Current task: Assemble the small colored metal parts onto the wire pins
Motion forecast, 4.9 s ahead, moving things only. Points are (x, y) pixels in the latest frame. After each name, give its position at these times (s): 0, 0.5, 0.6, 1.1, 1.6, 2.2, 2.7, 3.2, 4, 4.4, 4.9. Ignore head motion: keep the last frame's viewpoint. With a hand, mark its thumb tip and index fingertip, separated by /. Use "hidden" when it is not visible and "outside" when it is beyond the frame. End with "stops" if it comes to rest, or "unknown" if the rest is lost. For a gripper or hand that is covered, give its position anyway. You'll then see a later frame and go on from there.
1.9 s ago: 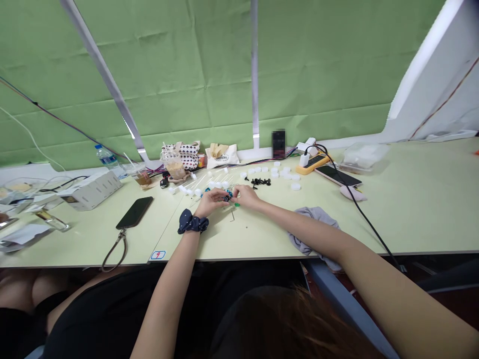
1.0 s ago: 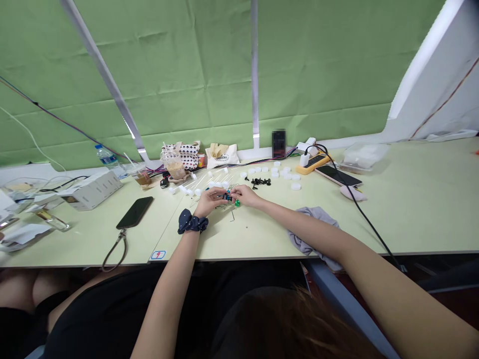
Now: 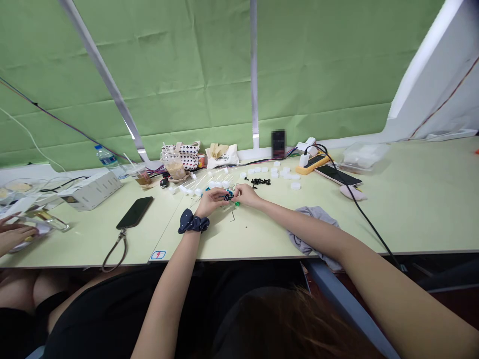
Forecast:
left hand: (229, 204)/(227, 194) (223, 202)/(226, 197) (222, 201)/(226, 196) (198, 195)/(197, 194) (200, 200)/(198, 201) (198, 198)/(197, 200) (212, 191)/(208, 189) (220, 195)/(223, 192) (220, 202)/(223, 197) (223, 202)/(226, 197) (224, 204)/(227, 197)
right hand: (232, 200)/(236, 199) (237, 197)/(235, 197) (238, 197)/(235, 198) (239, 194)/(237, 195) (239, 192)/(239, 193) (239, 193)/(239, 194) (235, 190)/(234, 192) (228, 195)/(230, 196) (227, 200)/(230, 199) (230, 200)/(232, 199) (233, 201)/(232, 200)

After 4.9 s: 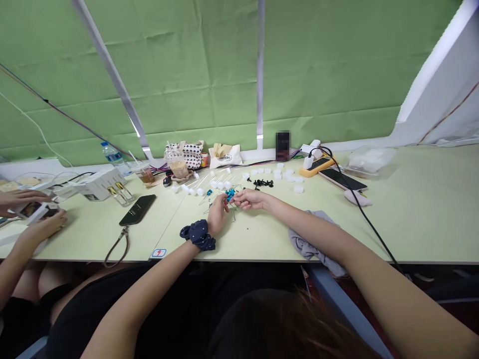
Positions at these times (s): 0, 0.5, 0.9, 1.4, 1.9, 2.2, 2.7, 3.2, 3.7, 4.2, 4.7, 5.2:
left hand: (226, 204)/(229, 198) (227, 202)/(231, 197) (228, 203)/(232, 197) (228, 204)/(234, 197) (228, 205)/(232, 190) (229, 208)/(233, 190) (227, 207)/(231, 190) (229, 207)/(232, 191) (228, 207)/(233, 191) (227, 207)/(231, 190) (214, 204)/(223, 195) (220, 201)/(219, 194)

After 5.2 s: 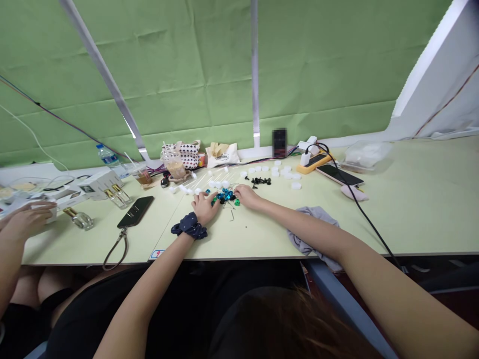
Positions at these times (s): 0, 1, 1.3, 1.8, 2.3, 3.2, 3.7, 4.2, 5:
left hand: (218, 200)/(217, 193) (217, 199)/(216, 198) (221, 200)/(219, 201) (227, 204)/(229, 204) (218, 199)/(220, 198) (202, 200)/(202, 199) (200, 200)/(200, 200) (210, 202)/(205, 204) (226, 208)/(220, 206)
right hand: (236, 193)/(234, 196) (236, 193)/(235, 196) (233, 195)/(233, 198) (230, 189)/(232, 191) (232, 194)/(233, 197) (246, 193)/(240, 192) (246, 194)/(244, 197) (235, 192)/(233, 194) (227, 198)/(228, 201)

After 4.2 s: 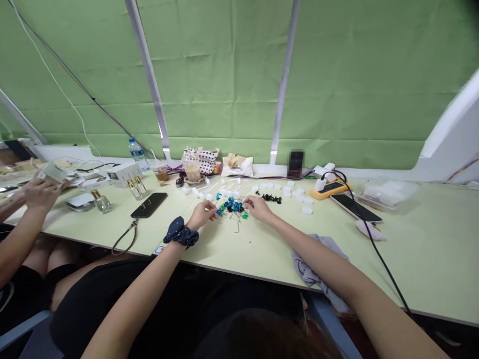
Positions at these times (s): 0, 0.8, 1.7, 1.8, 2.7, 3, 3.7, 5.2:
left hand: (220, 209)/(215, 210) (236, 219)/(230, 215) (235, 216)/(232, 215) (235, 216)/(232, 215) (230, 218)/(233, 219) (233, 217)/(236, 218) (236, 220)/(239, 219) (236, 221)/(239, 206)
right hand: (245, 204)/(244, 206) (237, 209)/(238, 211) (238, 210)/(240, 212) (238, 210)/(240, 212) (238, 216)/(236, 218) (239, 213)/(238, 218) (239, 214)/(245, 215) (237, 214)/(243, 215)

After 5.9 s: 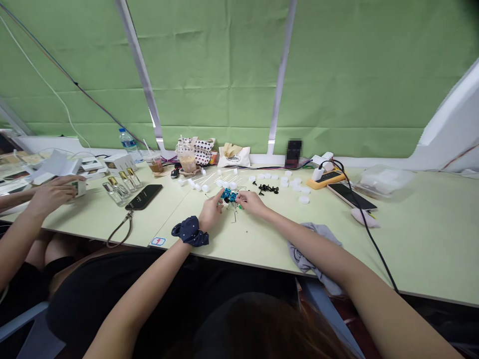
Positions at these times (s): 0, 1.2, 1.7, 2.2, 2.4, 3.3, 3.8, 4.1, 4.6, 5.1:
left hand: (222, 205)/(225, 189) (213, 201)/(213, 196) (209, 200)/(210, 194) (213, 199)/(213, 199) (216, 198)/(215, 197) (230, 198)/(230, 197) (231, 199)/(231, 198) (232, 201)/(231, 200) stops

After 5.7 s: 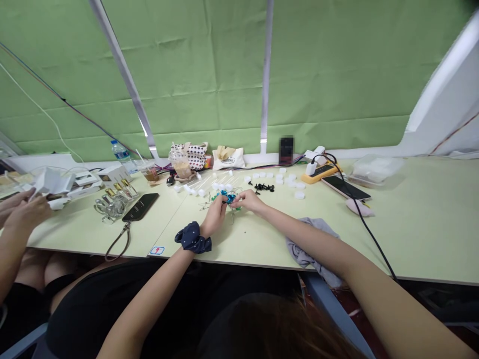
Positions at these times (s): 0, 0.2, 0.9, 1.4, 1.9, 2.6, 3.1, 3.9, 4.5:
left hand: (228, 204)/(229, 203) (228, 205)/(229, 203) (225, 203)/(227, 202) (223, 204)/(227, 203) (209, 206)/(216, 199) (207, 203)/(209, 200) (219, 207)/(222, 200) (221, 203)/(224, 198) (203, 194)/(203, 196)
right hand: (230, 206)/(234, 205) (228, 207)/(235, 204) (228, 205)/(231, 206) (228, 206)/(236, 203) (240, 198)/(238, 201) (254, 222)/(266, 226) (230, 203)/(237, 211) (232, 199)/(235, 207) (246, 189)/(247, 194)

